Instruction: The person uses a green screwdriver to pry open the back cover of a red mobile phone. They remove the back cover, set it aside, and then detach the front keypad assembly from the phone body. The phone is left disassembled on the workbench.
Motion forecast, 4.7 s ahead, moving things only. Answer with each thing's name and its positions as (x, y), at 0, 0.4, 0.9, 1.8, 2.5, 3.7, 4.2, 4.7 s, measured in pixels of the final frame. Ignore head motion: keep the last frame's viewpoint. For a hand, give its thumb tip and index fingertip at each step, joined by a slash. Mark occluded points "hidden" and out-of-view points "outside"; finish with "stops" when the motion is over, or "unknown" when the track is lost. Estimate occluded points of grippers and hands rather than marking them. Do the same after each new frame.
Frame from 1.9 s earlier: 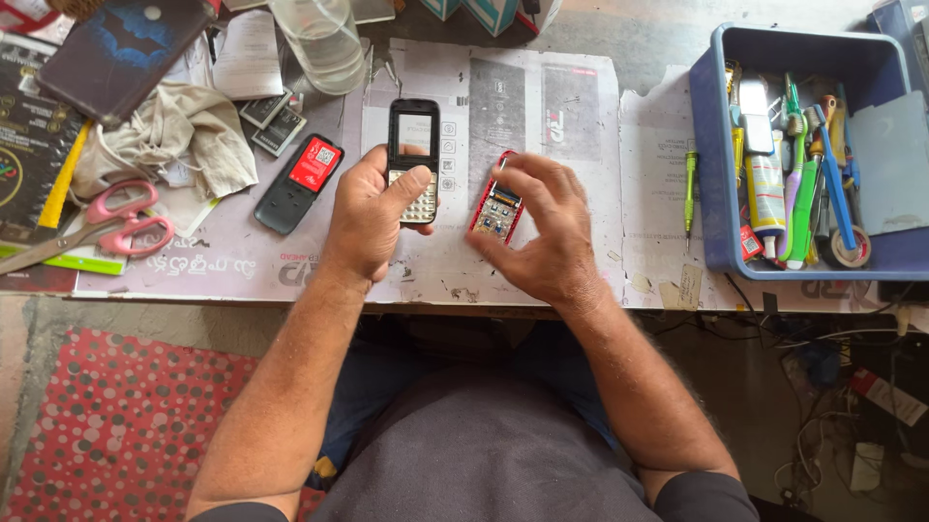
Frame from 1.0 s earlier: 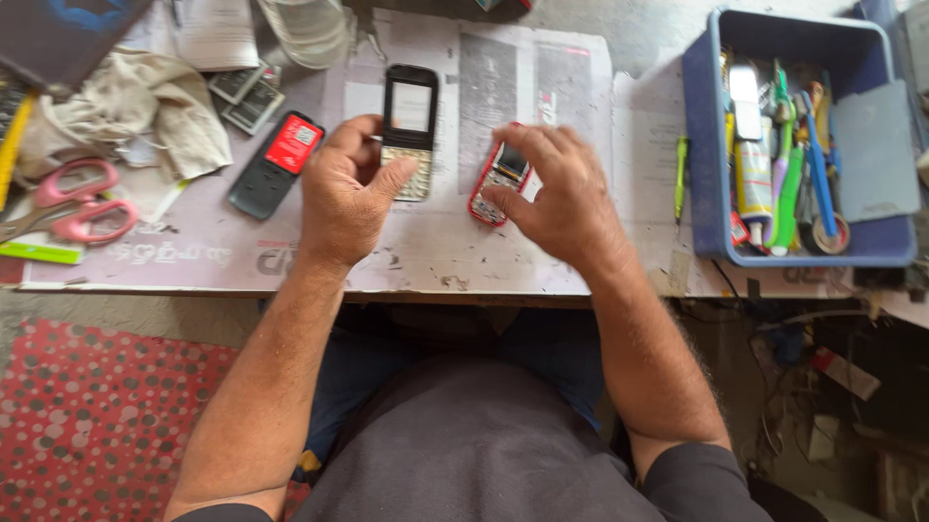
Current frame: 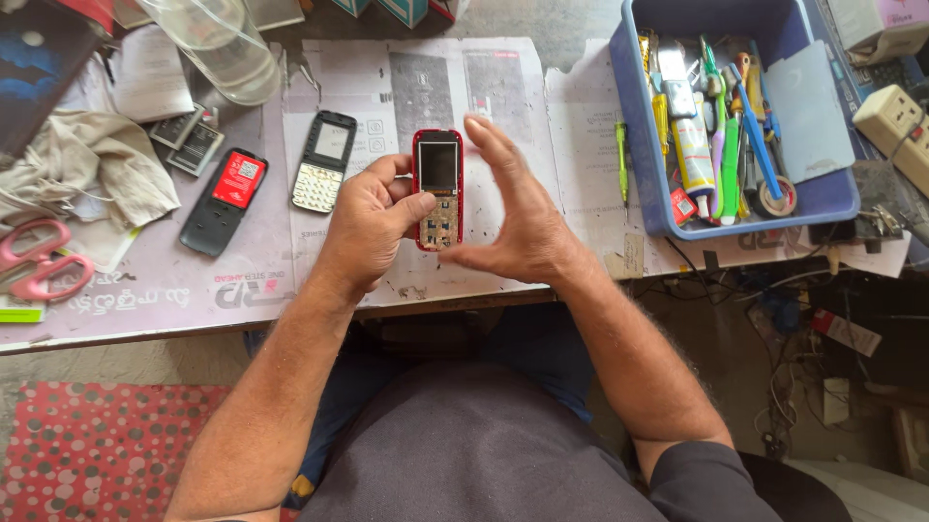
red mobile phone body: (438, 190) (434, 193) (393, 200) (404, 200) (437, 184) (463, 171) (446, 183) (444, 178)
left hand: (428, 196)/(434, 163) (431, 191)/(403, 166) (374, 173)/(415, 167) (412, 189)/(404, 170) (421, 202)/(424, 171) (346, 162)/(306, 145) (439, 191)/(446, 166) (436, 192)/(436, 165)
right hand: (444, 260)/(473, 124) (447, 199)/(444, 168) (457, 201)/(466, 183) (442, 220)/(439, 195) (460, 199)/(449, 182) (482, 178)/(473, 164) (470, 201)/(462, 179) (463, 210)/(461, 190)

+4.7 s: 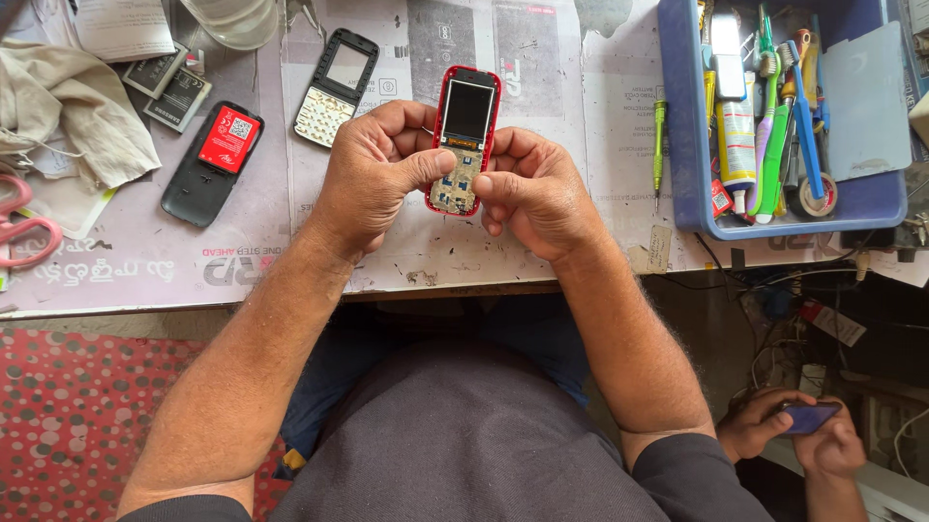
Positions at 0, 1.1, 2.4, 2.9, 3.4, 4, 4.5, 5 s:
red mobile phone body: (462, 141) (464, 146) (423, 154) stops
yellow tester screwdriver: (711, 99) (711, 99) (711, 99) (713, 81) (809, 71) (790, 96) (810, 104) (784, 110)
small black phone speaker with wires: hidden hidden hidden hidden hidden hidden (815, 77) (777, 84)
left hand: (453, 156)/(454, 124) (450, 162)/(455, 136) (418, 135)/(401, 84) (447, 137)/(419, 81) (438, 142)/(419, 99) stops
right hand: (481, 179)/(478, 156) (485, 183)/(480, 158) (715, 125)/(722, 114) (715, 101)/(740, 58) (810, 81)/(804, 41) (799, 101)/(794, 62) (824, 101)/(791, 64) (783, 107)/(775, 85)

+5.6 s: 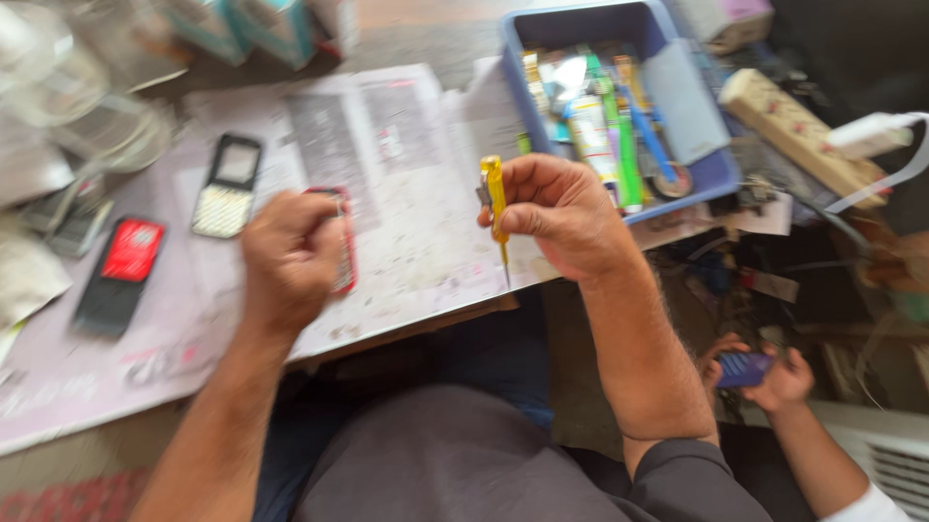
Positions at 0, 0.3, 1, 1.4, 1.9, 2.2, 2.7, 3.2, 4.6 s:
yellow tester screwdriver: (498, 212) (405, 246) (429, 225) (613, 132) hidden hidden hidden hidden hidden
small black phone speaker with wires: (483, 194) (391, 232) (365, 235) (353, 234) (312, 234) (346, 232) (357, 225) (367, 235) (367, 238)
green precision screwdriver: (524, 148) (524, 148) (524, 148) (524, 148) (524, 148) (524, 148) (479, 165) (391, 197) (392, 199)
left hand: (338, 218)/(337, 210) (385, 241)/(384, 226) (357, 242)/(367, 226) (343, 240)/(351, 222) (303, 242)/(310, 223) (342, 239)/(342, 221) (353, 228)/(351, 218) (367, 241)/(361, 233) (369, 244)/(363, 237)
right hand: (506, 218)/(493, 183) (405, 254)/(400, 222) (437, 232)/(428, 208) (608, 139)/(622, 107) (788, 301)/(756, 310) (525, 198)/(538, 187) (484, 169)/(479, 142) (400, 198)/(406, 149) (404, 197)/(415, 155)

